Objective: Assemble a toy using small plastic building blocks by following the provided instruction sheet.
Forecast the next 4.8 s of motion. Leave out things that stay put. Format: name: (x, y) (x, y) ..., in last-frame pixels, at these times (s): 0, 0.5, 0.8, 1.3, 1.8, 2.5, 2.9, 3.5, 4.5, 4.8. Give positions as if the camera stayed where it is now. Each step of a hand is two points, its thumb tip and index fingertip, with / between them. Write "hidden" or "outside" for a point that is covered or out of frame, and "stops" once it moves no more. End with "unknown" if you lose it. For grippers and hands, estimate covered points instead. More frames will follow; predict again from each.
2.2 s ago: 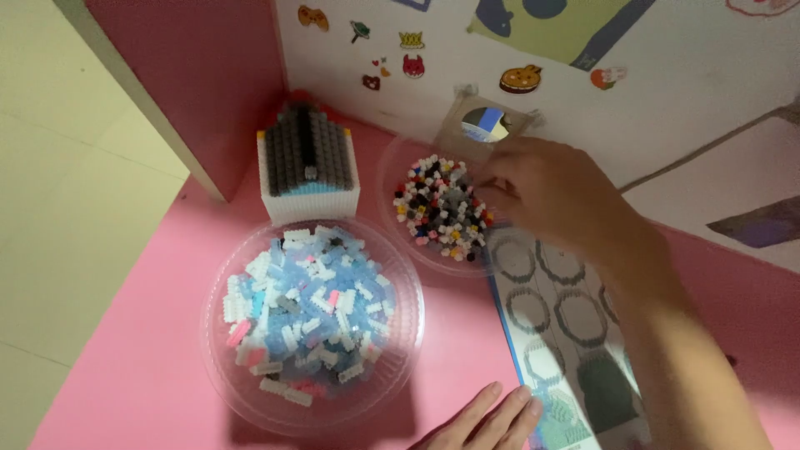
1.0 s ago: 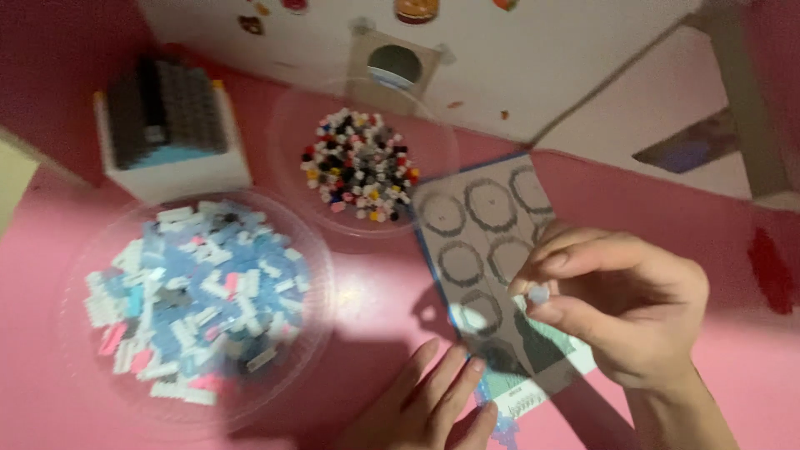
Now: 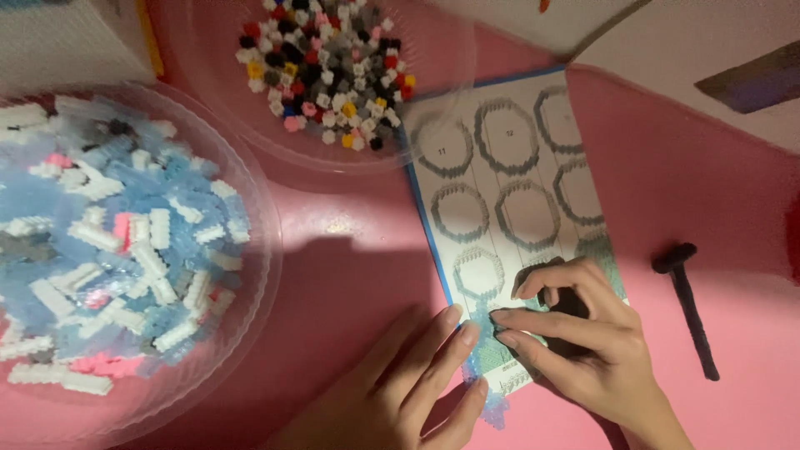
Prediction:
translucent blue curved block assembly: (482, 369) (477, 353) (475, 357) (473, 354) (471, 350) (467, 345) (468, 347) (469, 347) (481, 361) (468, 386)
tiny translucent blue block: (499, 328) (496, 326) (495, 320) (491, 320) (486, 317) (484, 313) (486, 314) hidden hidden hidden
left hand: (464, 388)/(481, 382) (469, 382)/(474, 367) (468, 388)/(474, 370) (473, 390)/(472, 367) (475, 391)/(468, 362) (474, 393)/(463, 362) (472, 393)/(462, 364) (464, 385)/(462, 368) (440, 411)/(474, 331) (469, 417)/(466, 368)
right hand: (500, 335)/(496, 317) (501, 333)/(494, 319) (504, 325)/(499, 314) (501, 325)/(494, 314) (496, 320)/(491, 309) (492, 313)/(488, 305) (496, 315)/(492, 307) (495, 328)/(498, 291) (502, 412)/(505, 401) (511, 422)/(514, 403)

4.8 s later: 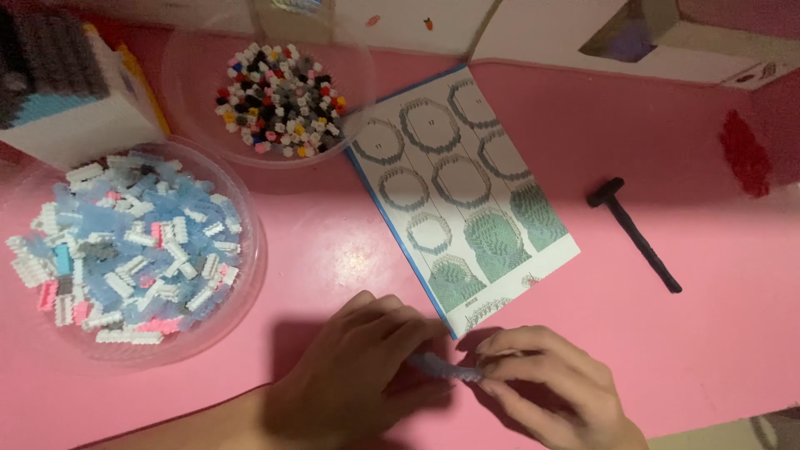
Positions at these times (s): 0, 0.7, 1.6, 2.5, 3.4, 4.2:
translucent blue curved block assembly: (444, 368) (471, 333) (470, 322) (471, 338) (475, 322) (481, 323)
left hand: (450, 394)/(441, 353) (448, 330)/(450, 319) (438, 330)/(437, 281) (456, 346)/(441, 288) (463, 333)/(445, 276) (466, 328)/(451, 279)
right hand: (482, 390)/(481, 373) (515, 345)/(527, 320) (491, 352)/(514, 304) (485, 369)/(521, 317) (483, 352)/(516, 298) (493, 354)/(526, 302)

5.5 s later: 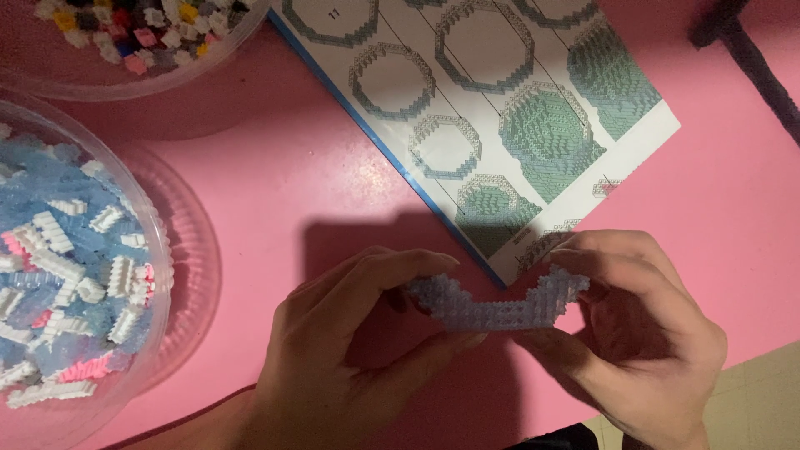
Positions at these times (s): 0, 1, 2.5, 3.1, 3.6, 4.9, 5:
translucent blue curved block assembly: (498, 311) (494, 291) (473, 112) (465, 105) (468, 110) stops
left hand: (480, 338)/(447, 268) (461, 315)/(440, 249) (429, 134)/(388, 72) (420, 129)/(391, 58) (401, 121)/(386, 48) (445, 165)/(394, 56) (440, 162)/(394, 55)
right hand: (521, 336)/(566, 263) (521, 319)/(559, 252) (513, 124)/(521, 30) (511, 106)/(513, 19) (493, 113)/(522, 24) (475, 114)/(517, 26) (459, 107)/(503, 20)

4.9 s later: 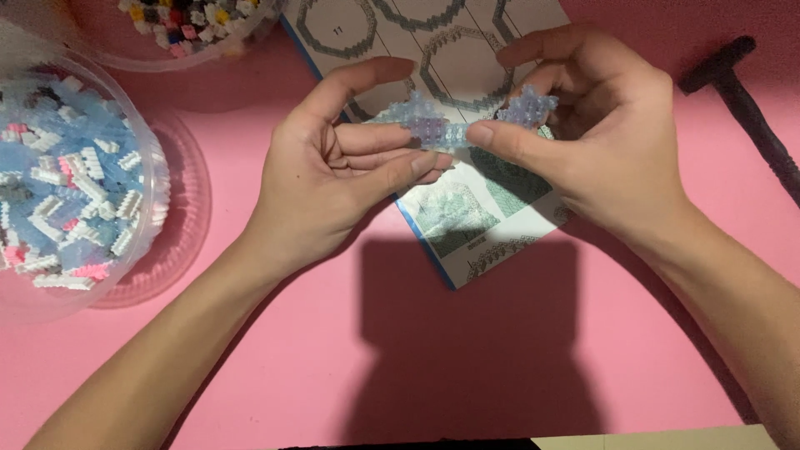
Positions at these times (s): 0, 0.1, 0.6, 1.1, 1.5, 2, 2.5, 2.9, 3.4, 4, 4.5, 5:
left hand: (432, 166)/(409, 77) (427, 162)/(407, 76) (433, 163)/(410, 76) (431, 163)/(405, 76) (442, 169)/(409, 77) (426, 156)/(397, 80) (417, 150)/(374, 98) (421, 167)/(379, 91) (414, 156)/(378, 76) (412, 145)/(374, 108) (403, 136)/(405, 106) (398, 128)/(398, 109)
right hand: (472, 132)/(513, 64) (458, 124)/(504, 59) (447, 137)/(505, 65) (451, 138)/(501, 62) (460, 139)/(509, 57) (498, 173)/(517, 31) (511, 163)/(524, 46) (514, 156)/(530, 37) (526, 152)/(547, 40) (527, 142)/(539, 38) (538, 131)/(544, 38) (535, 128)/(543, 35)

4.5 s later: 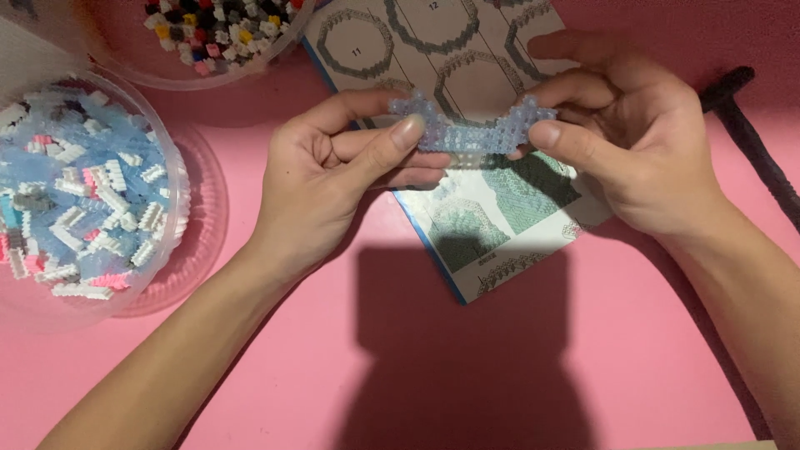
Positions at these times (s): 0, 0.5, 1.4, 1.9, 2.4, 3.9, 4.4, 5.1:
translucent blue curved block assembly: (470, 134) (468, 130) (470, 134) (467, 137) (445, 153) (503, 134) stops
small white block: hidden hidden hidden hidden hidden (36, 214) (446, 143) (661, 92)
left hand: (412, 136)/(413, 109) (407, 128)/(406, 111) (409, 135)/(408, 117) (406, 142)/(405, 121) (408, 163)/(410, 144) (63, 275)/(51, 255) (82, 251)/(88, 236) (77, 220)/(76, 208)
right hand: (538, 135)/(545, 48) (535, 132)/(544, 45) (533, 134)/(539, 82) (483, 204)/(537, 61) (447, 171)/(460, 147) (33, 228)/(39, 216) (471, 173)/(473, 144) (645, 111)/(661, 76)

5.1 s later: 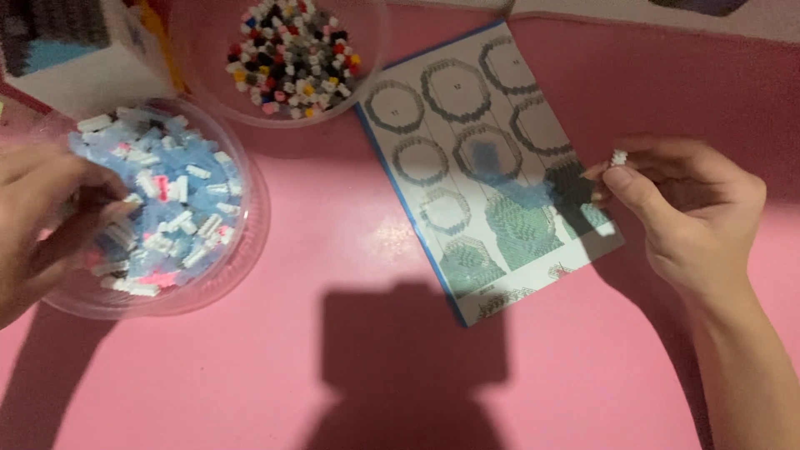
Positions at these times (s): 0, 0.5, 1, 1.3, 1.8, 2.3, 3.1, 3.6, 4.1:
small white block: (619, 159) (613, 158) (596, 166) (593, 167) (526, 188) (538, 173) (540, 195) (550, 204) (547, 202)
small white block: hidden (180, 160) (493, 174) (503, 166) (516, 172) (519, 170) (526, 189) (540, 191) (538, 186)
left hand: (123, 212)/(121, 201) (179, 177)/(141, 129) (505, 189)/(505, 173) (508, 178)/(519, 167) (515, 183)/(528, 174) (525, 179)/(534, 144) (534, 204)/(545, 180) (537, 199)/(550, 217) (532, 193)/(552, 194)
right hand: (608, 170)/(619, 148) (597, 173)/(614, 145) (574, 186)/(602, 156) (568, 191)/(604, 159) (513, 201)/(536, 165) (523, 186)/(548, 155) (524, 201)/(540, 180) (529, 203)/(555, 185) (525, 223)/(548, 177)

